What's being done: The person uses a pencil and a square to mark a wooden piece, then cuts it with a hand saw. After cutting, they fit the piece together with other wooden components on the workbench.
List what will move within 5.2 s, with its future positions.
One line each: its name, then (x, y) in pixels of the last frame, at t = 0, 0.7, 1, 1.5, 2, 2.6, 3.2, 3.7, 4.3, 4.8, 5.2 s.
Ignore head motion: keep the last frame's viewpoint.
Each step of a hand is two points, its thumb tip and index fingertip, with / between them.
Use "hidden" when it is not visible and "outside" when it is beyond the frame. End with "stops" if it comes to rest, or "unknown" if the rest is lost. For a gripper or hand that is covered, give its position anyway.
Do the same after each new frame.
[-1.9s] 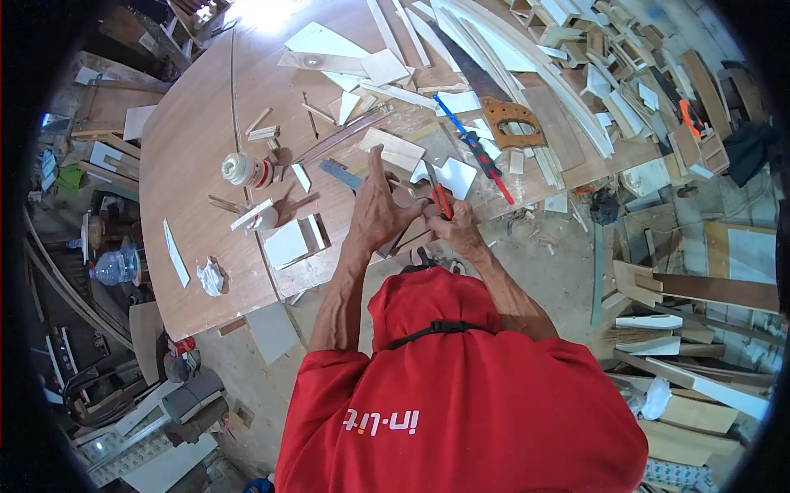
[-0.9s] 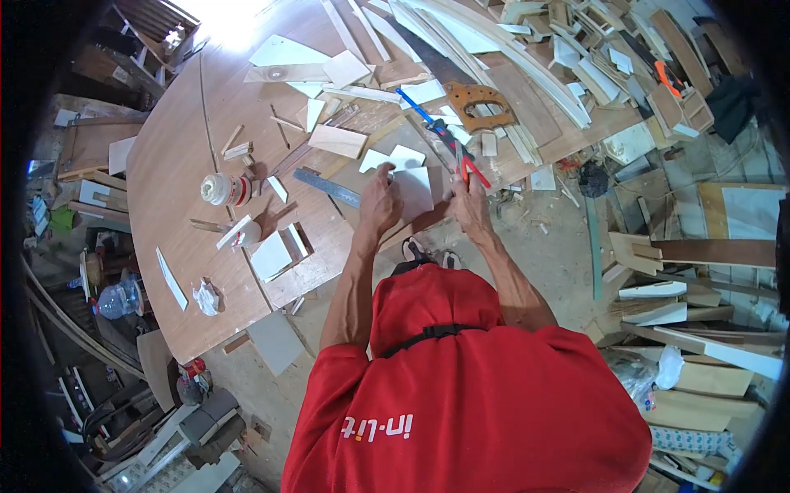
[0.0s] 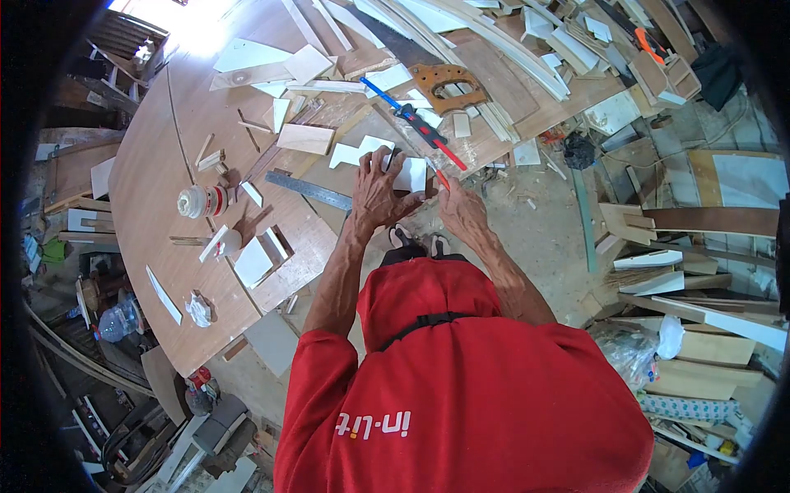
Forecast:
left hand: (421, 198)/(402, 156) (418, 206)/(404, 158) (417, 205)/(404, 159) (415, 205)/(405, 159) (417, 206)/(404, 159) (416, 208)/(405, 160) (420, 199)/(405, 147) (422, 200)/(411, 172) (418, 207)/(423, 181) stops
right hand: (441, 191)/(446, 178) (441, 196)/(445, 175) (440, 193)/(446, 177) (442, 192)/(446, 177) (441, 195)/(447, 182) (441, 190)/(446, 181) (447, 180)/(449, 189) (444, 186)/(446, 176) (447, 195)/(453, 184) (451, 198)/(456, 195) (449, 201)/(455, 199)

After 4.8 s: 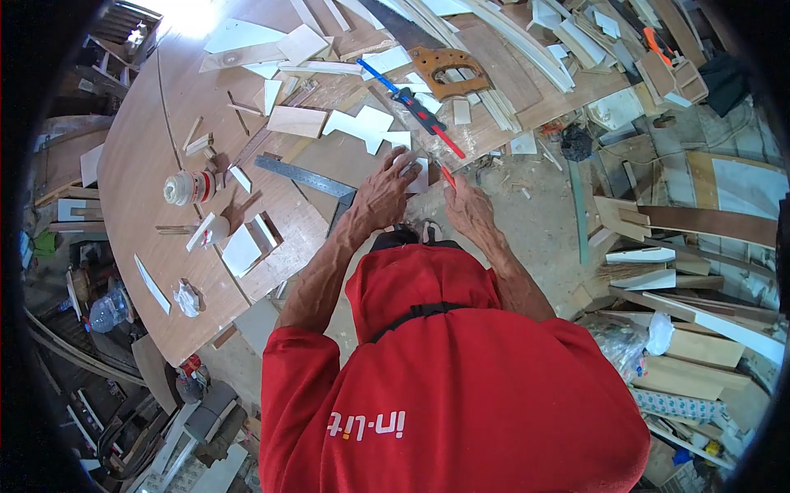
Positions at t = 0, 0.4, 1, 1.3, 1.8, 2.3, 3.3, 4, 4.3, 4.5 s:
red-orange utility knife: (448, 176) (445, 180) (445, 179) (441, 178) (439, 175) (455, 158) (432, 131) (451, 137) stops
notched plywood piece with white and bare faces: (413, 169) (412, 170) (412, 170) (411, 170) (406, 164) (369, 161) (326, 160) stops
left hand: (406, 194)/(418, 168) (406, 196)/(420, 168) (406, 196)/(417, 171) (408, 196)/(416, 178) (424, 192)/(413, 161) (397, 181)/(346, 146) (342, 184)/(320, 147) (347, 177)/(318, 147) stops
right hand: (448, 187)/(454, 184) (446, 190)/(451, 188) (443, 196)/(451, 191) (441, 192)/(446, 185) (440, 189)/(447, 185) (453, 170)/(460, 166) (439, 144)/(443, 122) (373, 146)/(376, 102) (374, 131)/(379, 118) (378, 133)/(385, 123)

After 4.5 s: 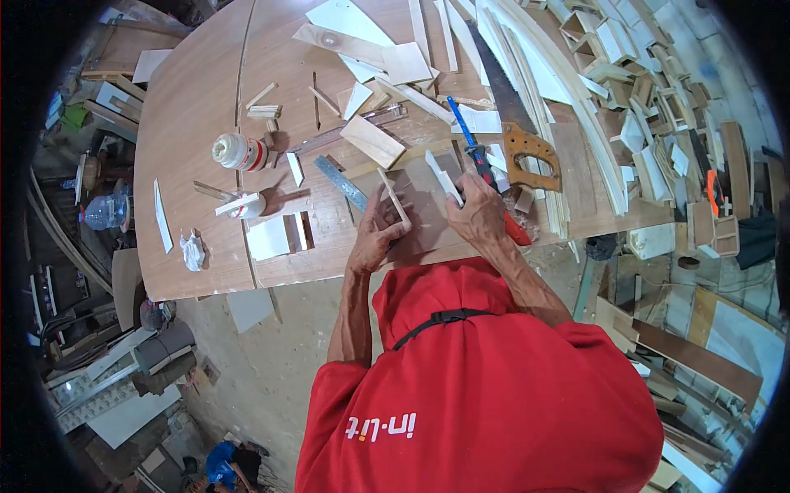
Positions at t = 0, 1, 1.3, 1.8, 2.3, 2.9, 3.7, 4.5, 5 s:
notched plywood piece with white and bare faces: (393, 197) (397, 199) (399, 200) (398, 203) (400, 201) (400, 201) (400, 200) (405, 199) (411, 200)
white notched plywood piece: (443, 179) (449, 184) (451, 184) (451, 184) (451, 185) (452, 184) (452, 184) (448, 185) (420, 198)
left hand: (407, 227)/(386, 183) (410, 229)/(395, 189) (413, 233)/(395, 193) (411, 231)/(393, 195) (412, 231)/(391, 195) (412, 231)/(387, 194) (416, 230)/(393, 194) (418, 227)/(394, 193) (423, 227)/(420, 194)
right hand: (450, 196)/(459, 189) (454, 204)/(460, 200) (452, 204)/(459, 200) (451, 207)/(460, 201) (453, 207)/(459, 200) (454, 208)/(460, 198) (452, 208)/(460, 199) (454, 214)/(459, 202) (431, 240)/(428, 207)

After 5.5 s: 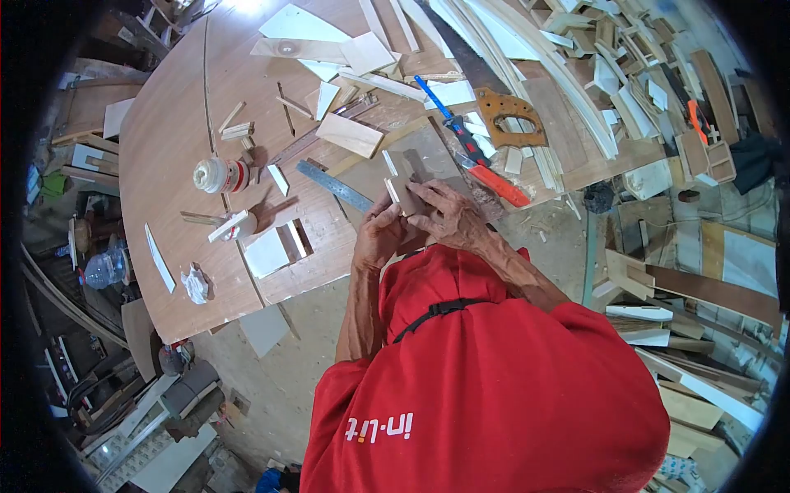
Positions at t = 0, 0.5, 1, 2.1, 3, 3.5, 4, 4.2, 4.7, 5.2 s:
notched plywood piece with white and bare faces: (391, 189) (400, 186) (402, 185) (407, 173) (394, 176) (387, 180) (391, 180) (389, 181) (401, 174) (402, 173)
white notched plywood piece: (401, 187) (417, 184) (420, 183) (421, 170) (433, 161) (433, 167) (438, 164) (437, 165) (421, 148) (421, 148)
left hand: (396, 207)/(405, 181) (395, 197)/(411, 179) (393, 194)/(410, 182) (410, 190)/(415, 180) (381, 191)/(398, 186) (388, 195)/(383, 176) (385, 195)/(376, 180) (382, 196)/(372, 183) (386, 194)/(364, 179) (404, 208)/(377, 178)
right hand: (414, 222)/(414, 185) (425, 213)/(420, 184) (427, 215)/(421, 186) (430, 204)/(434, 181) (446, 181)/(445, 180) (446, 184)/(446, 195) (450, 181)/(454, 196) (448, 185)/(454, 196) (481, 173)/(476, 175) (447, 186)/(452, 164)

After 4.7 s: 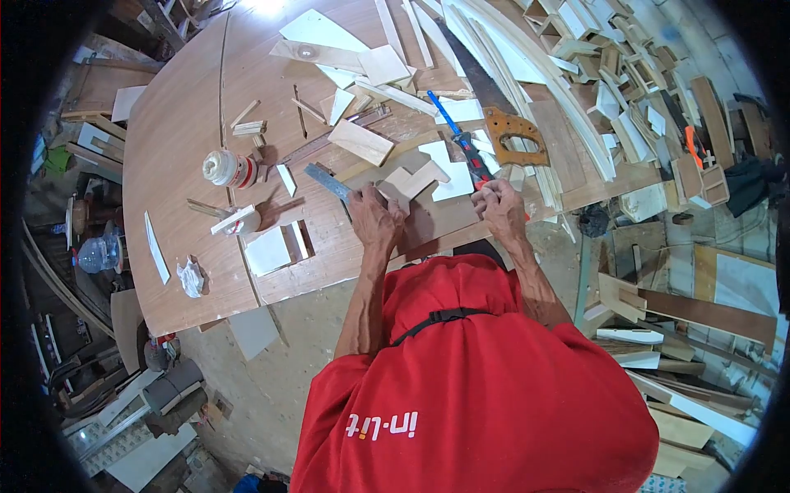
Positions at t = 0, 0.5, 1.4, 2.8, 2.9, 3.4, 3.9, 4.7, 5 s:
white notched plywood piece: (447, 170) (447, 170) (447, 170) (447, 170) (447, 170) (447, 170) (447, 170) (447, 170) (442, 150)
left hand: (392, 202)/(372, 185) (409, 217)/(384, 186) (406, 218)/(385, 189) (403, 219)/(362, 180) (403, 219)/(363, 180) (401, 219)/(357, 185) (401, 215)/(356, 183) (401, 220)/(364, 182) (400, 219)/(364, 182)
right hand: (485, 188)/(481, 190) (452, 198)/(458, 177) (432, 195)/(429, 178) (440, 194)/(423, 177) (444, 190)/(429, 171) (482, 197)/(487, 182) (497, 187)/(502, 168) (478, 161)/(477, 143) (473, 164)/(456, 145)

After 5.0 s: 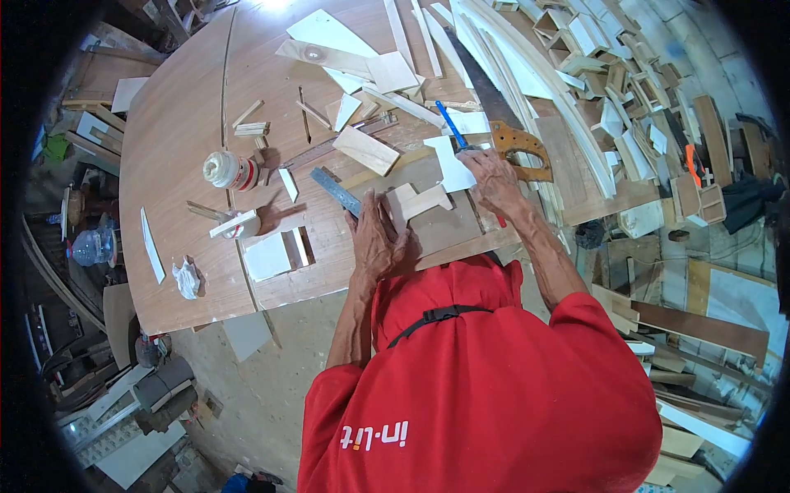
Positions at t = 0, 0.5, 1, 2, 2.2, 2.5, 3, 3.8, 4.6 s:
metal try square: (348, 201) (348, 201) (353, 207) (400, 218) (408, 226) (413, 235) stops
left hand: (403, 230)/(369, 192) (403, 232)/(372, 194) (360, 207)/(323, 197) (397, 206)/(396, 203) (404, 210)/(401, 208) (405, 222)/(387, 199) (406, 229)/(387, 199) (410, 230)/(388, 202) (404, 232)/(381, 197)
right hand: (478, 178)/(462, 158) (462, 189)/(455, 173) (413, 244)/(406, 226) (432, 261)/(439, 256) (430, 269)/(430, 273) (433, 281)/(432, 287) stops

